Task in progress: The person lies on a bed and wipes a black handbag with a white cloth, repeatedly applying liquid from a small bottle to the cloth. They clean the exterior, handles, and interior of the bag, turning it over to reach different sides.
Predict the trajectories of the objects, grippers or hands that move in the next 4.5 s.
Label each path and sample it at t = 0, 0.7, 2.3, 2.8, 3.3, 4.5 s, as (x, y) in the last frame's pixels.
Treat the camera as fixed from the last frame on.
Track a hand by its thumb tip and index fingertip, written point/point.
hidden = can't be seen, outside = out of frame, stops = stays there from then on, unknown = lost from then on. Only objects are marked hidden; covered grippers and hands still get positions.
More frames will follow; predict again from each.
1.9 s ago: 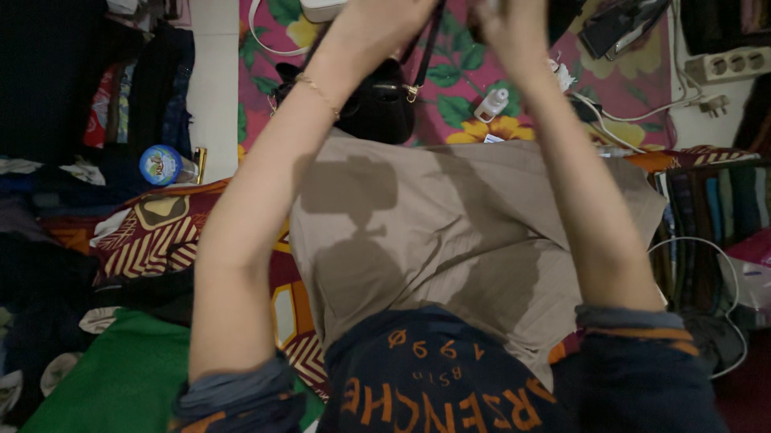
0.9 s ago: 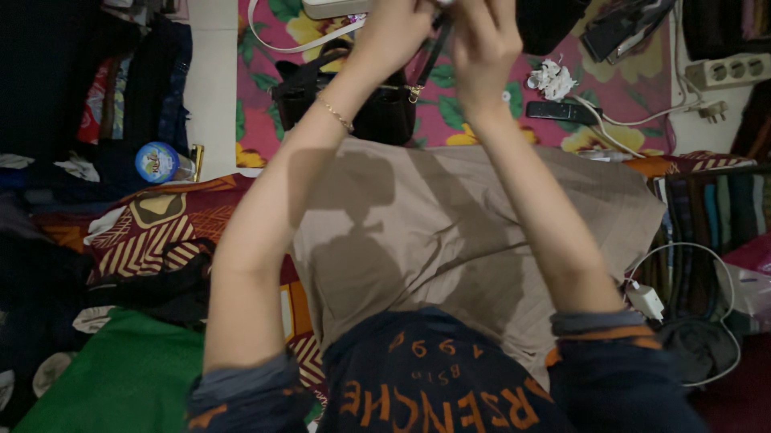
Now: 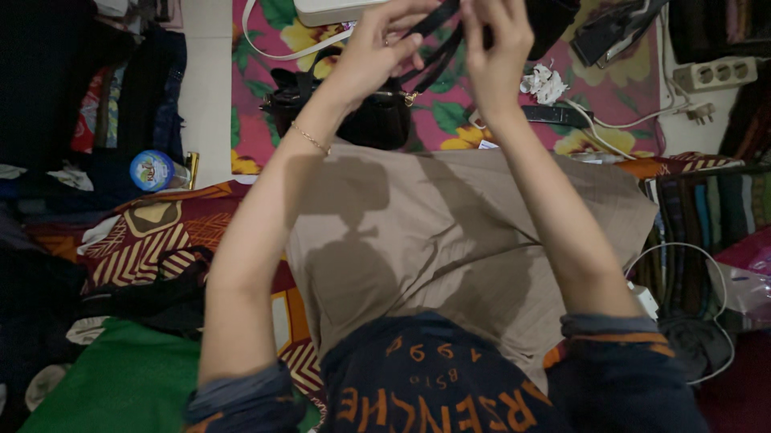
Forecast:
black handbag with gold zippers: (359, 117) (362, 118) (339, 113) (332, 106) (320, 106) (315, 98)
white wiping cloth: hidden (444, 10) (360, 49) (353, 51) (347, 52) (381, 57)
left hand: (417, 42)/(431, 8) (413, 44)/(432, 9) (318, 67)/(326, 71) (305, 100)/(305, 98) (305, 96)/(308, 95) (211, 33)/(207, 35)
right hand: (465, 17)/(468, 9) (457, 42)/(447, 21) (372, 63)/(380, 60) (436, 21)/(438, 13) (351, 87)/(334, 66) (384, 74)/(379, 59)

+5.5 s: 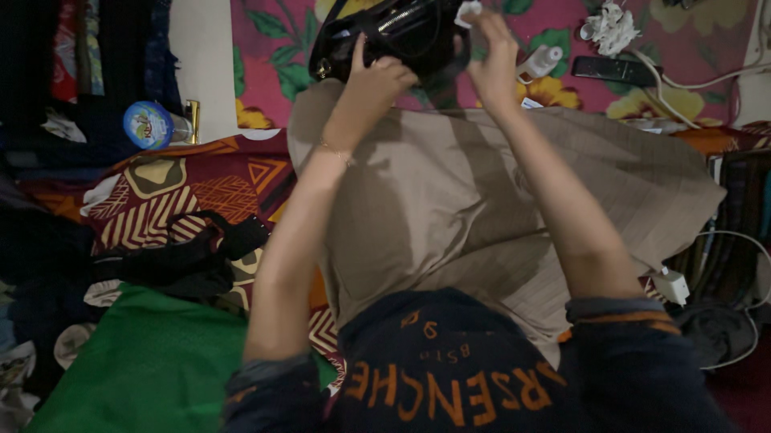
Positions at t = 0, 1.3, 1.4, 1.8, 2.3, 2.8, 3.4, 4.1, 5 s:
black handbag with gold zippers: (392, 38) (419, 47) (415, 45) (405, 43) (388, 45) (407, 51) (417, 44) (402, 46) (396, 47)
white wiping cloth: (467, 13) (576, 47) (578, 47) (557, 32) (510, 67) (467, 99) (464, 111) outside (405, 26)
left hand: (398, 86)/(413, 77) (374, 22)/outside (354, 3)/outside outside (356, 2)/outside outside (403, 43)/(403, 6) outside outside
right hand: (461, 36)/(468, 15) (568, 67)/(576, 49) (568, 67)/(575, 50) (546, 53)/(559, 26) unknown

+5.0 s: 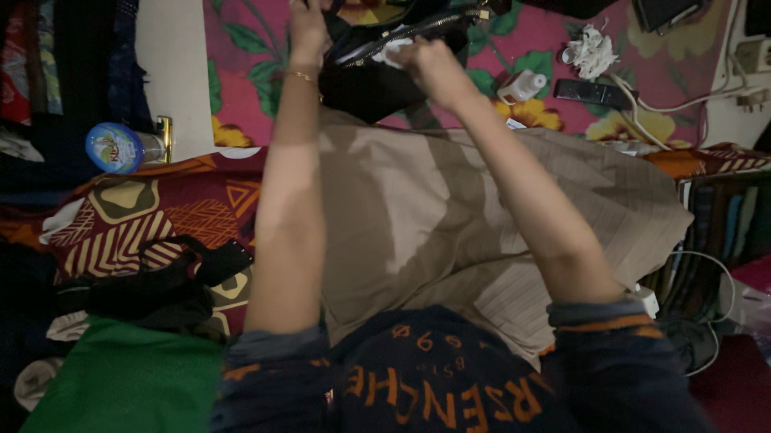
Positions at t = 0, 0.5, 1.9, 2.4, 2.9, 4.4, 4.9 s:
black handbag with gold zippers: (383, 67) (394, 70) (457, 85) stops
white wiping cloth: (393, 52) hidden (581, 111) (580, 73) (564, 86) (590, 82) (602, 72)
left hand: outside/(321, 4) outside/(327, 2) (576, 98)/(564, 106) (560, 80)/(558, 76) (549, 79)/(539, 87) (575, 73)/(580, 62) (576, 71)/(597, 34)
right hand: (415, 68)/(393, 52) (446, 80)/(447, 77) (587, 113)/(596, 87) (620, 81)/(622, 66) (604, 115)/(625, 85) (617, 69)/(607, 68) (643, 52)/(665, 42)

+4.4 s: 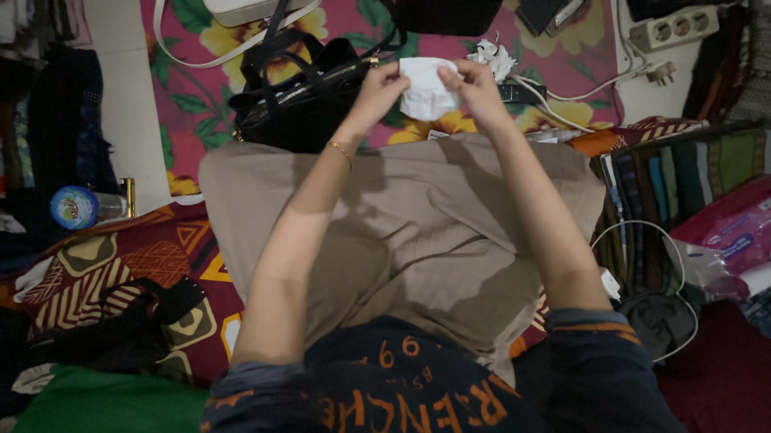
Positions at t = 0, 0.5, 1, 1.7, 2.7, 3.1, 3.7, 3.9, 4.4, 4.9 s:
white wiping cloth: (426, 88) (425, 77) (418, 84) (419, 78) (401, 98) (402, 91) stops
small clear bottle: (430, 98) (430, 98) (430, 98) (430, 98) (436, 92) (435, 82) (437, 69) (437, 69) (436, 72) (441, 67)
left hand: (412, 82)/(417, 73) (404, 80)/(410, 47) (421, 85)/(421, 50) (417, 85)/(406, 61) (403, 104)/(394, 88) (406, 102)/(404, 87) (408, 104)/(412, 82) (408, 104)/(412, 82) (405, 107)/(410, 84) (399, 106)/(405, 84)
right hand: (439, 73)/(435, 74) (452, 56)/(466, 45) (428, 77)/(435, 54) (423, 97)/(426, 73) (424, 101)/(447, 77) (450, 95)/(438, 64) (447, 80)/(426, 56) (447, 82)/(425, 56) (452, 82)/(431, 56) (453, 85)/(447, 55)

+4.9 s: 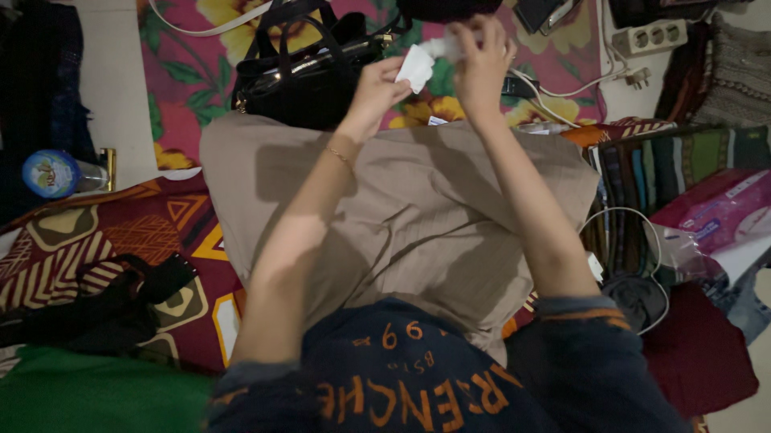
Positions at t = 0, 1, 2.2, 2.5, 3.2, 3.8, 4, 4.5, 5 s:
black handbag with gold zippers: (305, 79) (305, 79) (291, 64) (294, 72) (305, 70) (307, 61) (314, 61) (317, 57) (322, 55)
white wiping cloth: (414, 69) (359, 71) (286, 67) (306, 41) (312, 76) (288, 32) (292, 80) (301, 84) (303, 78)
small clear bottle: (448, 47) (438, 102) stops
left hand: (407, 84)/(413, 61) (351, 80)/(348, 66) (277, 78)/(270, 59) (274, 71)/(267, 56) (281, 74)/(277, 65) (255, 44)/(290, 60) (257, 43)/(288, 59) (303, 60)/(307, 43) (309, 50)/(310, 40)
right hand: (462, 66)/(458, 34) (373, 85)/(366, 73) (311, 84)/(308, 81) (314, 70)/(309, 57) (335, 86)/(332, 76) (299, 92)/(281, 58) (310, 116)/(295, 89) (320, 95)/(301, 80) (296, 84)/(305, 82)

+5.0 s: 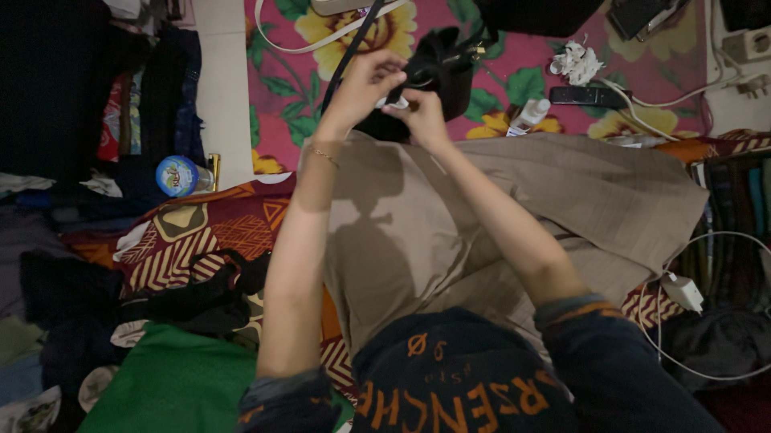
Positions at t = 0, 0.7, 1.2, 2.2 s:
black handbag with gold zippers: (419, 82) (409, 100) stops
white wiping cloth: (393, 101) (400, 68) (441, 58) (428, 59)
left hand: (403, 76)/(404, 67) (403, 108)/(393, 88) (403, 105)/(402, 104) (408, 59)/(414, 79)
right hand: (386, 107)/(394, 104) (428, 64)/(430, 68) (469, 64)/(465, 71) (427, 101)/(419, 72)

